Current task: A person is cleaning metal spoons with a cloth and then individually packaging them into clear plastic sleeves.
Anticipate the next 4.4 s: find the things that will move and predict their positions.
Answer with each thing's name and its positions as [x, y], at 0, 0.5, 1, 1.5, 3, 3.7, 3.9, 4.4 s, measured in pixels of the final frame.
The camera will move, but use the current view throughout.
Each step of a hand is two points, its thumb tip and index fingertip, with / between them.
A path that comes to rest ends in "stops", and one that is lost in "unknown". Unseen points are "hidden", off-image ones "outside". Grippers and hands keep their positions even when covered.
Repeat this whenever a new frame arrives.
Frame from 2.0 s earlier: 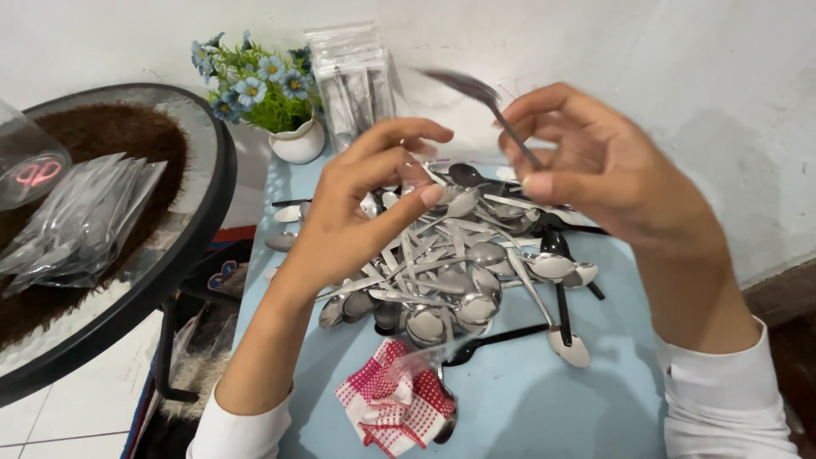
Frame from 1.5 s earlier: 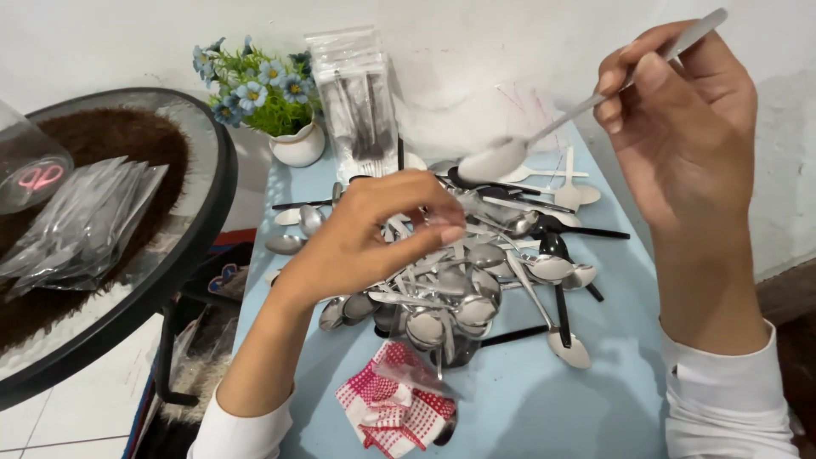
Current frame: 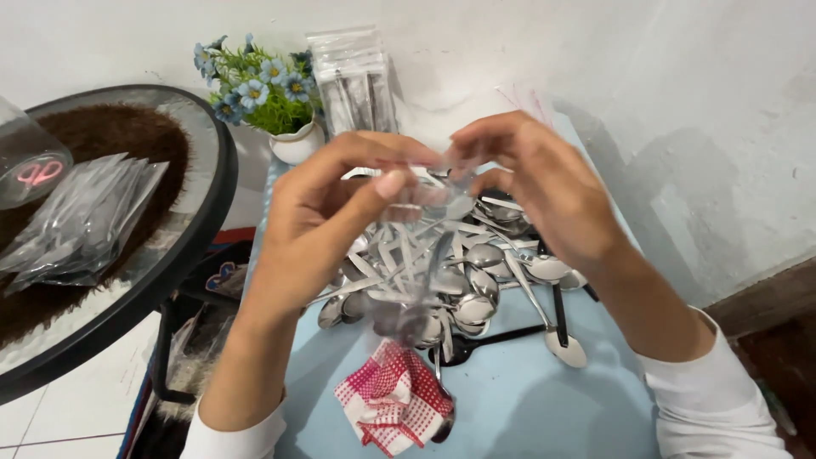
metal spoon: [427, 278] [365, 319] [356, 343] [367, 388] stops
clear plastic sleeve: [414, 255] [331, 284] [329, 317] [335, 315] stops
red and white checkered cloth: [393, 398] [398, 412] [411, 406] [452, 299] [428, 324] [433, 308] stops
left hand: [398, 175]/[409, 176] [297, 223]/[312, 230] [299, 215]/[302, 222] [414, 299]/[419, 264] [401, 329]/[409, 255] [385, 325]/[412, 252] [402, 322]/[411, 255] [404, 315]/[403, 279]
right hand: [522, 145]/[463, 140] [393, 403]/[414, 379] [403, 385]/[383, 366] [467, 259]/[460, 254] [462, 266]/[456, 253] [481, 247]/[474, 234] [503, 230]/[495, 235] [517, 207]/[497, 214]

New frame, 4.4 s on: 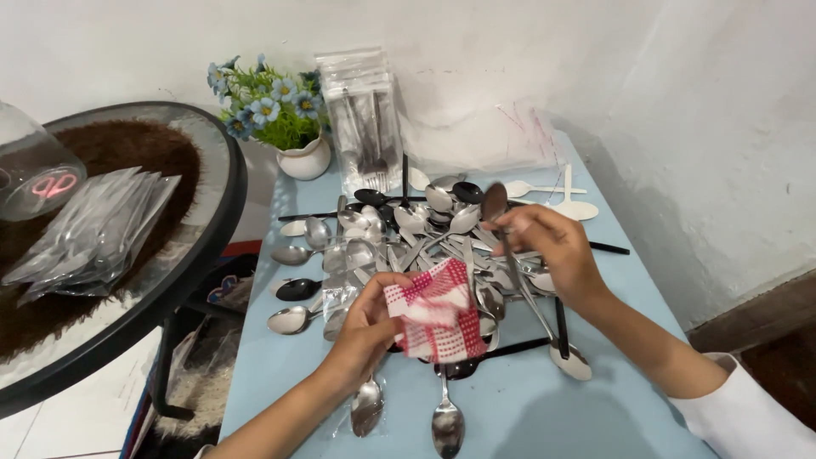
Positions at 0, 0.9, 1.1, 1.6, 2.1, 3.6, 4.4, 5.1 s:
red and white checkered cloth: [435, 312] [406, 294] [398, 289] [411, 323] [413, 302] [378, 288] [402, 308] [400, 320]
metal spoon: [507, 249] [449, 303] [450, 303] [438, 340] [457, 282] [440, 318] [443, 317] [448, 334]
left hand: [408, 325]/[408, 289] [371, 281]/[411, 269] [401, 353]/[412, 290] [426, 326]/[427, 307] [420, 346]/[421, 302] [367, 302]/[401, 281] [421, 332]/[429, 314] [417, 322]/[413, 314]
right hand: [518, 220]/[499, 227] [454, 313]/[451, 324] [451, 310]/[458, 331] [439, 347]/[444, 364] [463, 298]/[459, 316] [450, 325]/[445, 348] [446, 341]/[446, 358] [443, 340]/[441, 375]

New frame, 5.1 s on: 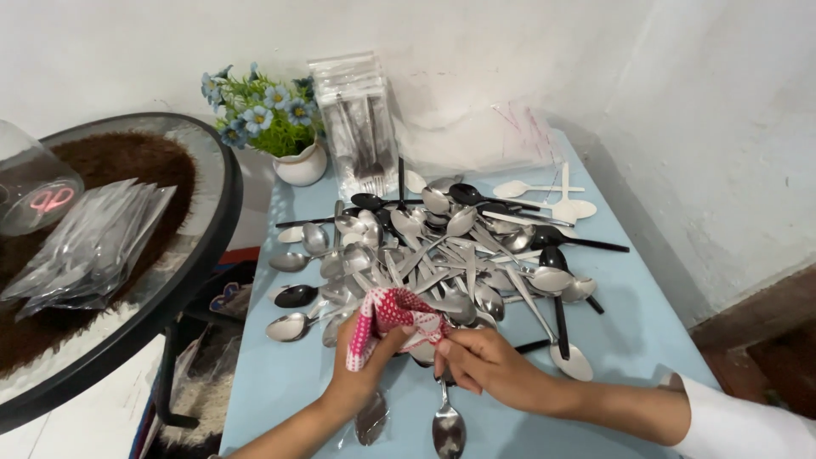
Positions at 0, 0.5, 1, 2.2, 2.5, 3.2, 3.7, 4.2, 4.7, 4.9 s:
red and white checkered cloth: [395, 324] [424, 365] [416, 358] [392, 323] [388, 321] [412, 346] [387, 311] [394, 319] [392, 340] [429, 376]
metal spoon: [444, 337] [447, 324] [454, 325] [435, 348] [435, 340] [455, 323] [447, 321] [448, 330] [445, 321] [451, 328]
left hand: [412, 326]/[408, 317] [443, 356]/[427, 329] [438, 354]/[432, 326] [414, 322]/[417, 303] [410, 321]/[401, 312] [427, 336]/[420, 313] [408, 318]/[403, 303] [418, 327]/[417, 304] [418, 341]/[406, 312] [434, 360]/[432, 334]
right hand: [439, 343]/[438, 378] [460, 339]/[462, 340] [468, 337]/[460, 345] [442, 355]/[443, 365] [442, 349]/[437, 359] [465, 342]/[455, 343] [457, 326]/[448, 331] [450, 342]/[450, 354] [469, 340]/[452, 341] [468, 354]/[449, 353]

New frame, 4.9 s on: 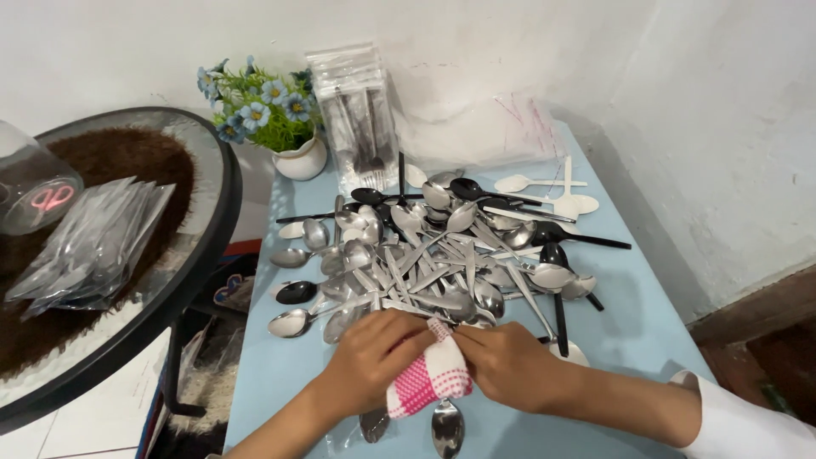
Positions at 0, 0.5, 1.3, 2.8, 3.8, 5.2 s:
red and white checkered cloth: [428, 376] [389, 336] [398, 324] [395, 305] [387, 340] [386, 324]
metal spoon: [451, 326] [442, 334] [448, 336] [445, 334] [441, 357] [437, 353]
left hand: [433, 360]/[432, 335] [412, 331]/[399, 307] [409, 324]/[404, 335] [390, 323]/[387, 350] [413, 369]/[409, 314] [406, 336]/[410, 316]
right hand: [467, 352]/[449, 352] [455, 341]/[446, 344] [444, 346]/[438, 356] [443, 344]/[440, 370] [445, 367]/[462, 379] [440, 365]/[441, 384]

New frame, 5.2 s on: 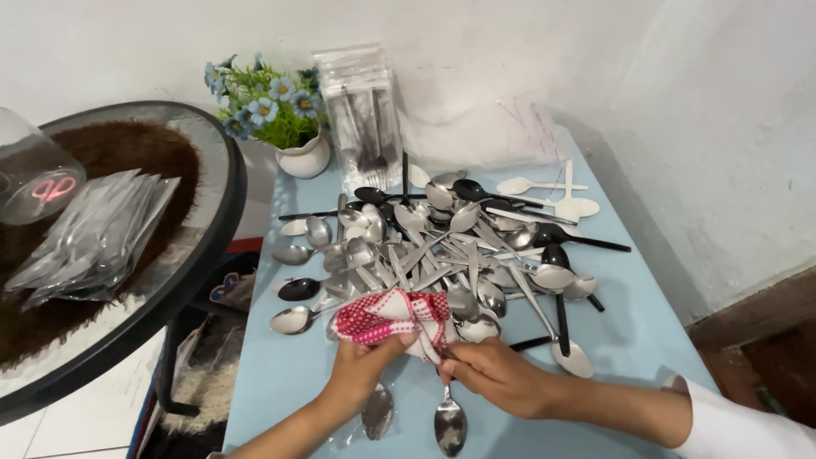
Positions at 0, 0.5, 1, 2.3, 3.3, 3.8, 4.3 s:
red and white checkered cloth: [393, 321] [379, 305] [388, 312] [404, 314] [416, 330] [433, 344] [454, 378]
metal spoon: [442, 352] [437, 335] [442, 335] [413, 320] [392, 315] [407, 316] [447, 340]
left hand: [413, 334]/[416, 314] [396, 320]/[393, 295] [404, 331]/[403, 315] [409, 318]/[409, 303] [420, 335]/[419, 309] [436, 347]/[440, 327] [458, 380]/[458, 353]
right hand: [445, 364]/[446, 383] [450, 350]/[448, 376] [449, 349]/[448, 374] [446, 352]/[449, 373] [458, 362]/[461, 376] [491, 324]/[467, 297] [451, 353]/[439, 356]

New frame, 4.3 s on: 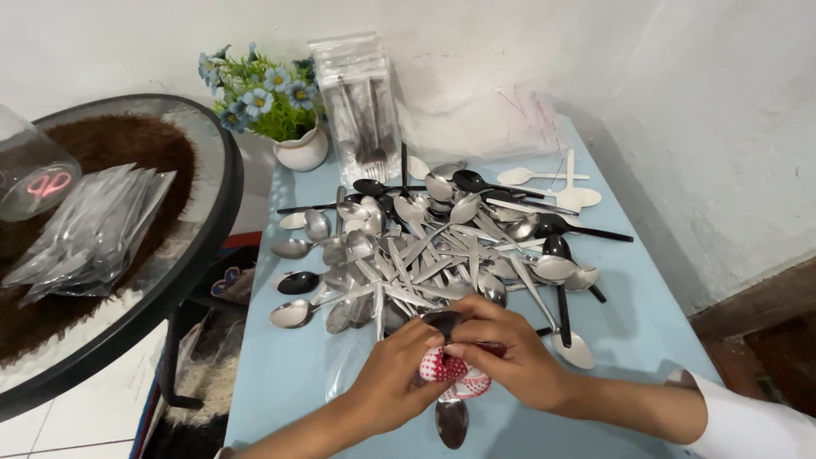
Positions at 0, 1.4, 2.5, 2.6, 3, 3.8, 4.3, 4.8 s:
red and white checkered cloth: [454, 370] [424, 324] [425, 347] [433, 355] [393, 313] [421, 335] [473, 403] [455, 353]
metal spoon: [446, 331] [453, 329] [461, 353] [451, 353] [445, 328] [409, 315] [454, 364] [557, 287]
left hand: [458, 372]/[457, 344] [429, 338]/[423, 309] [440, 354]/[433, 320] [449, 359]/[445, 333] [403, 316]/[396, 294] [431, 332]/[435, 315] [485, 407]/[481, 395] [461, 365]/[464, 337]
right hand: [450, 345]/[439, 348] [492, 344]/[465, 335] [479, 370]/[459, 361] [480, 375]/[486, 394] [482, 338]/[474, 366] [468, 384]/[453, 369] [484, 405]/[462, 394] [561, 304]/[537, 303]

